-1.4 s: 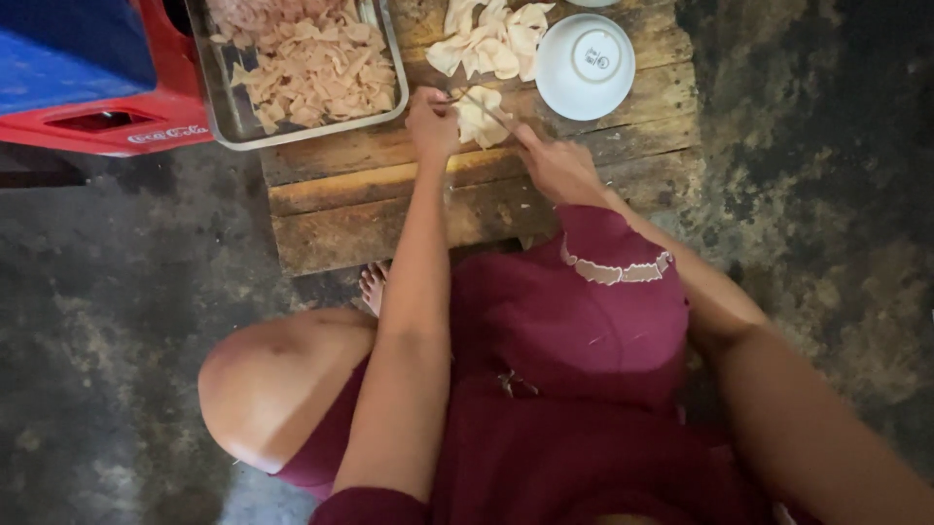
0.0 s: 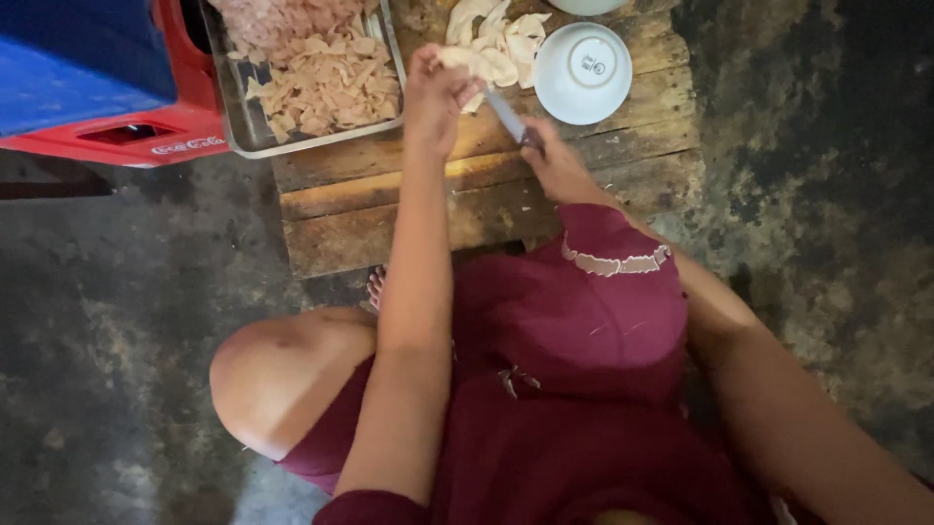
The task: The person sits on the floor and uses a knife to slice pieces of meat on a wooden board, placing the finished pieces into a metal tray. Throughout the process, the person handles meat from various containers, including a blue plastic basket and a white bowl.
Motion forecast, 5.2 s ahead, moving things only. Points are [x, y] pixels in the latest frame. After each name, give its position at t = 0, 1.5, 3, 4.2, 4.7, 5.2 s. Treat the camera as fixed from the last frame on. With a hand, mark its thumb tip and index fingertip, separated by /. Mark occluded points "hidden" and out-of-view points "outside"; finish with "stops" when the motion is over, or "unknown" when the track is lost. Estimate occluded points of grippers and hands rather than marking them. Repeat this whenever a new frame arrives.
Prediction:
kitchen knife: [509, 118] [600, 70] [469, 134] [481, 114] [465, 134] [475, 139]
small pale meat piece: hidden [478, 90] [462, 122] [457, 126] [450, 125] [434, 131]
left hand: [464, 64]/[449, 47] [480, 105]/[482, 91] [451, 129]/[448, 128] [447, 129]/[444, 119] [443, 129]/[443, 127] [428, 133]/[424, 131]
right hand: [524, 150]/[523, 119] [597, 93]/[580, 86] [516, 181]/[482, 136] [501, 147]/[496, 115] [510, 168]/[477, 135] [504, 166]/[488, 134]

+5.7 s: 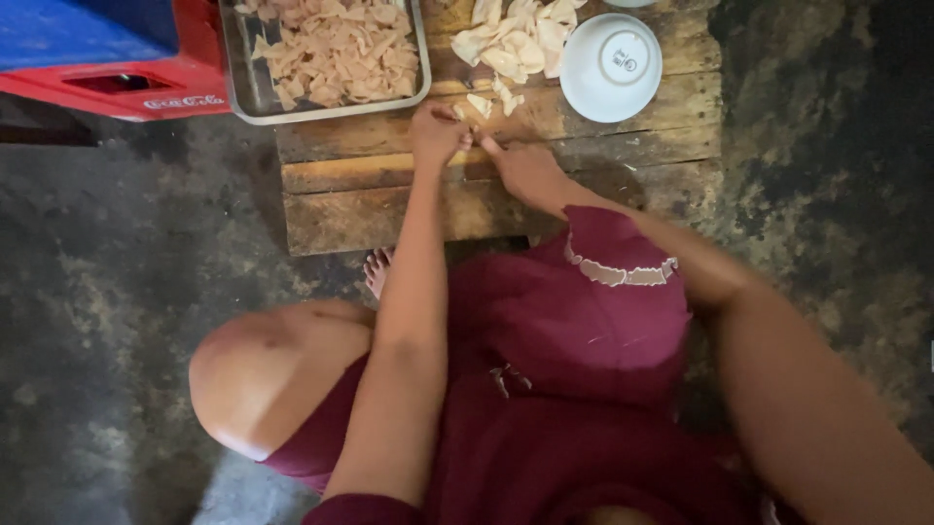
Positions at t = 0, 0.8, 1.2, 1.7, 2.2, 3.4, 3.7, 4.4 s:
kitchen knife: [473, 133] [568, 109] [561, 111] [556, 112] [515, 108] [485, 100] [520, 118] [505, 106]
pale meat strip: hidden hidden hidden [497, 108] [497, 106] [481, 91] hidden hidden
left hand: [464, 122]/[450, 113] [520, 89]/[521, 77] [454, 31]/[457, 6] [503, 108]/[486, 95] [489, 103]/[485, 95] [477, 104]/[473, 99] [498, 94]/[494, 79] [489, 100]/[491, 94]
right hand: [509, 164]/[489, 137] [575, 142]/[584, 105] [571, 144]/[578, 106] [566, 141]/[571, 103] [552, 150]/[534, 113] [516, 136]/[496, 97] [534, 147]/[530, 115] [545, 144]/[519, 108]

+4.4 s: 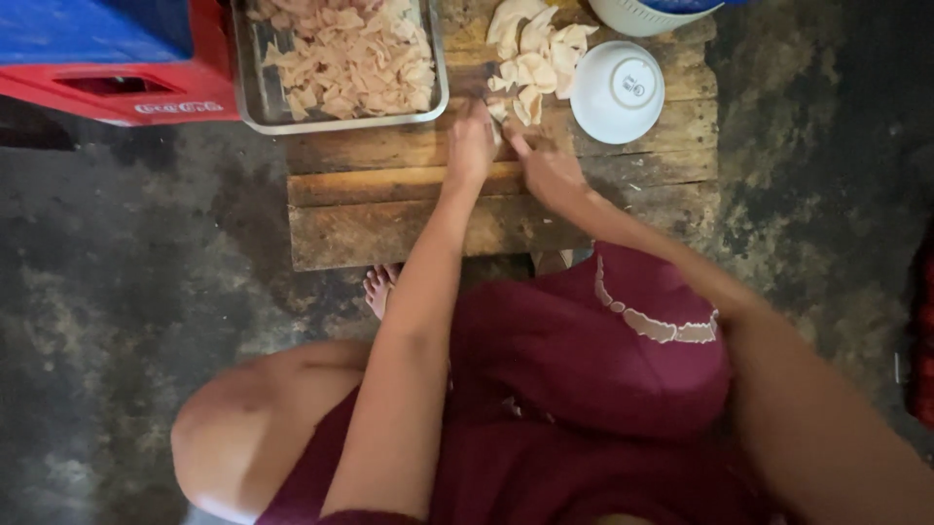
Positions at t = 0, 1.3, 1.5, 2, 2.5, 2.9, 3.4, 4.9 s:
kitchen knife: [499, 122] [487, 72] [484, 71] [497, 126] [488, 133] [496, 143] [496, 128] [575, 120]
pale meat piece: [495, 122] hidden hidden [480, 139] [478, 143] [483, 137] [458, 138] hidden
left hand: [483, 115]/[485, 109] [485, 124]/[481, 102] [487, 119]/[479, 100] [467, 130]/[463, 123] [456, 130]/[452, 126] [465, 131]/[460, 130] [452, 132]/[450, 131] [515, 118]/[509, 97]
right hand: [538, 163]/[513, 125] [491, 112]/[505, 110] [490, 113]/[493, 119] [526, 158]/[527, 134] [518, 164]/[502, 137] [524, 176]/[515, 147] [517, 164]/[509, 135] [574, 156]/[587, 126]

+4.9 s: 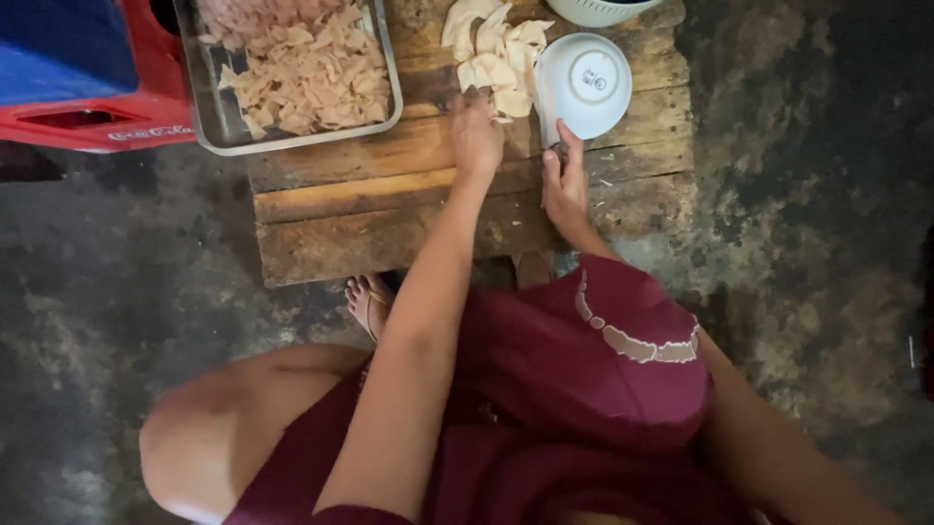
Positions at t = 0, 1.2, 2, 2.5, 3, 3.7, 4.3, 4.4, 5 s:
kitchen knife: [549, 117] [540, 123] [453, 137] [478, 145] [448, 146] [465, 160] [532, 124] [535, 127] [523, 129]
pale meat slice: hidden [454, 115] [448, 130] [441, 139] [446, 149] [454, 144] hidden hidden hidden
left hand: [493, 118]/[485, 97] [454, 119]/[453, 115] [439, 136]/[438, 133] [434, 142]/[430, 132] [436, 144]/[433, 143] [443, 149]/[439, 141] [452, 146]/[450, 143] [449, 167]/[447, 157] [360, 102]/[359, 98]
right hand: [550, 153]/[562, 121] [539, 157]/[553, 125] [493, 177]/[472, 148] [498, 177]/[493, 147] [485, 180]/[459, 146] [495, 190]/[473, 156] [535, 161]/[542, 130] [539, 158]/[547, 126] [532, 161]/[536, 129]

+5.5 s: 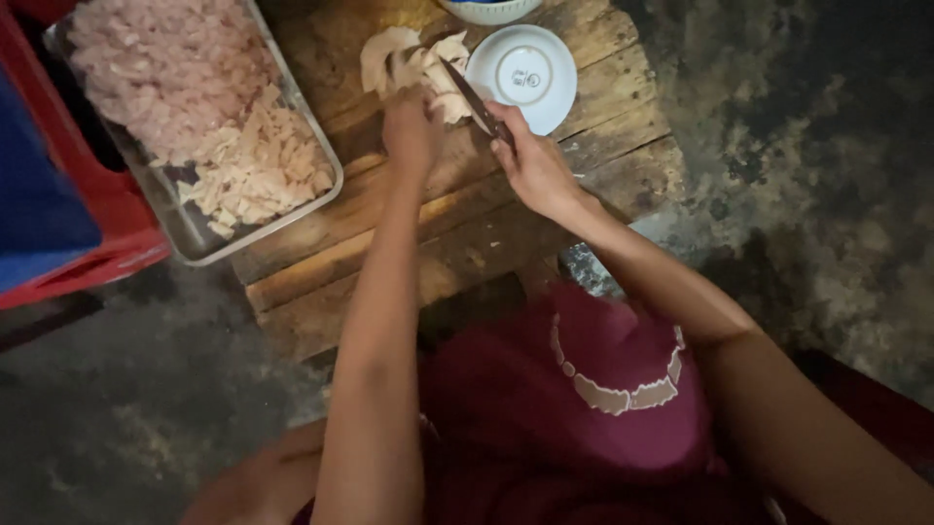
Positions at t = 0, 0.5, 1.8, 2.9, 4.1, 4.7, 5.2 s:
kitchen knife: [476, 102] [437, 135] [432, 144] [453, 119] [411, 136] [426, 149] [477, 164]
folded pale meat piece: [442, 102] [417, 131] [436, 140] hidden hidden hidden hidden
left hand: [437, 106]/[429, 98] [403, 138]/[395, 137] [431, 157]/[420, 150] [416, 137]/[413, 133] [405, 150]/[401, 142] [418, 149]/[420, 146] [425, 129]/[429, 117]
right hand: [497, 139]/[493, 98] [470, 170]/[456, 132] [471, 179]/[458, 151] [481, 143]/[472, 110] [460, 163]/[426, 139] [457, 176]/[445, 147] [510, 196]/[493, 161]

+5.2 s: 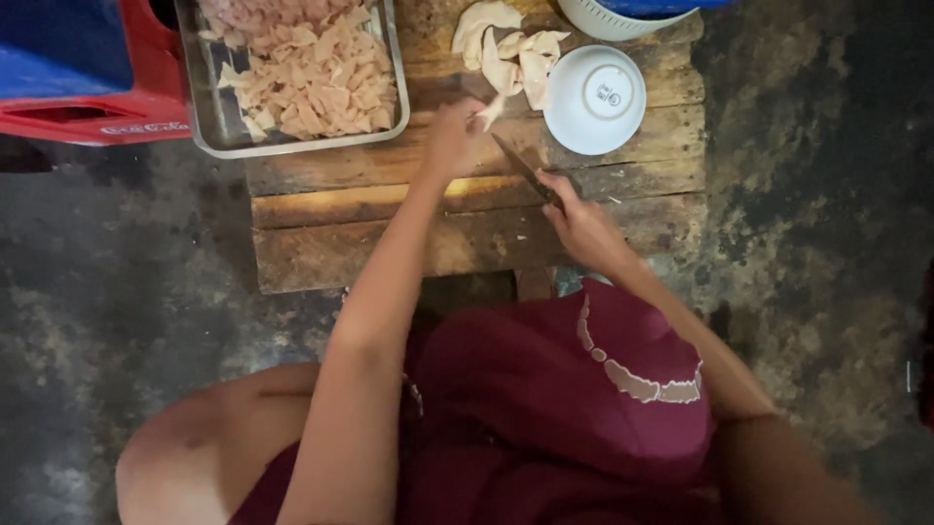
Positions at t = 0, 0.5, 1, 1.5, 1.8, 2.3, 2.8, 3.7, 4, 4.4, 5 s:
kitchen knife: [525, 171] [493, 124] [474, 123] [509, 132] [474, 121] [482, 124] [471, 131] [472, 129] [494, 113] [469, 136] [496, 133]
pale meat chunk: [492, 111] [463, 110] [467, 116] [463, 108] [464, 112] [462, 127] [462, 125] [464, 119] [462, 125] [459, 123] [472, 109]
left hand: [477, 121]/[484, 112] [458, 115]/[450, 108] [463, 118]/[455, 119] [464, 116]/[454, 107] [458, 113]/[448, 111] [452, 124]/[454, 113] [453, 133]/[458, 132] [457, 128]/[457, 124] [455, 129]/[449, 124] [457, 132]/[454, 132] [460, 116]/[457, 105]
right hand: [546, 210]/[542, 172] [513, 164]/[507, 130] [507, 173]/[497, 138] [524, 174]/[526, 139] [514, 162]/[492, 124] [501, 153]/[494, 119] [507, 171]/[486, 132] [509, 165]/[487, 129] [511, 155]/[509, 122] [500, 178]/[488, 147] [515, 170]/[513, 136]

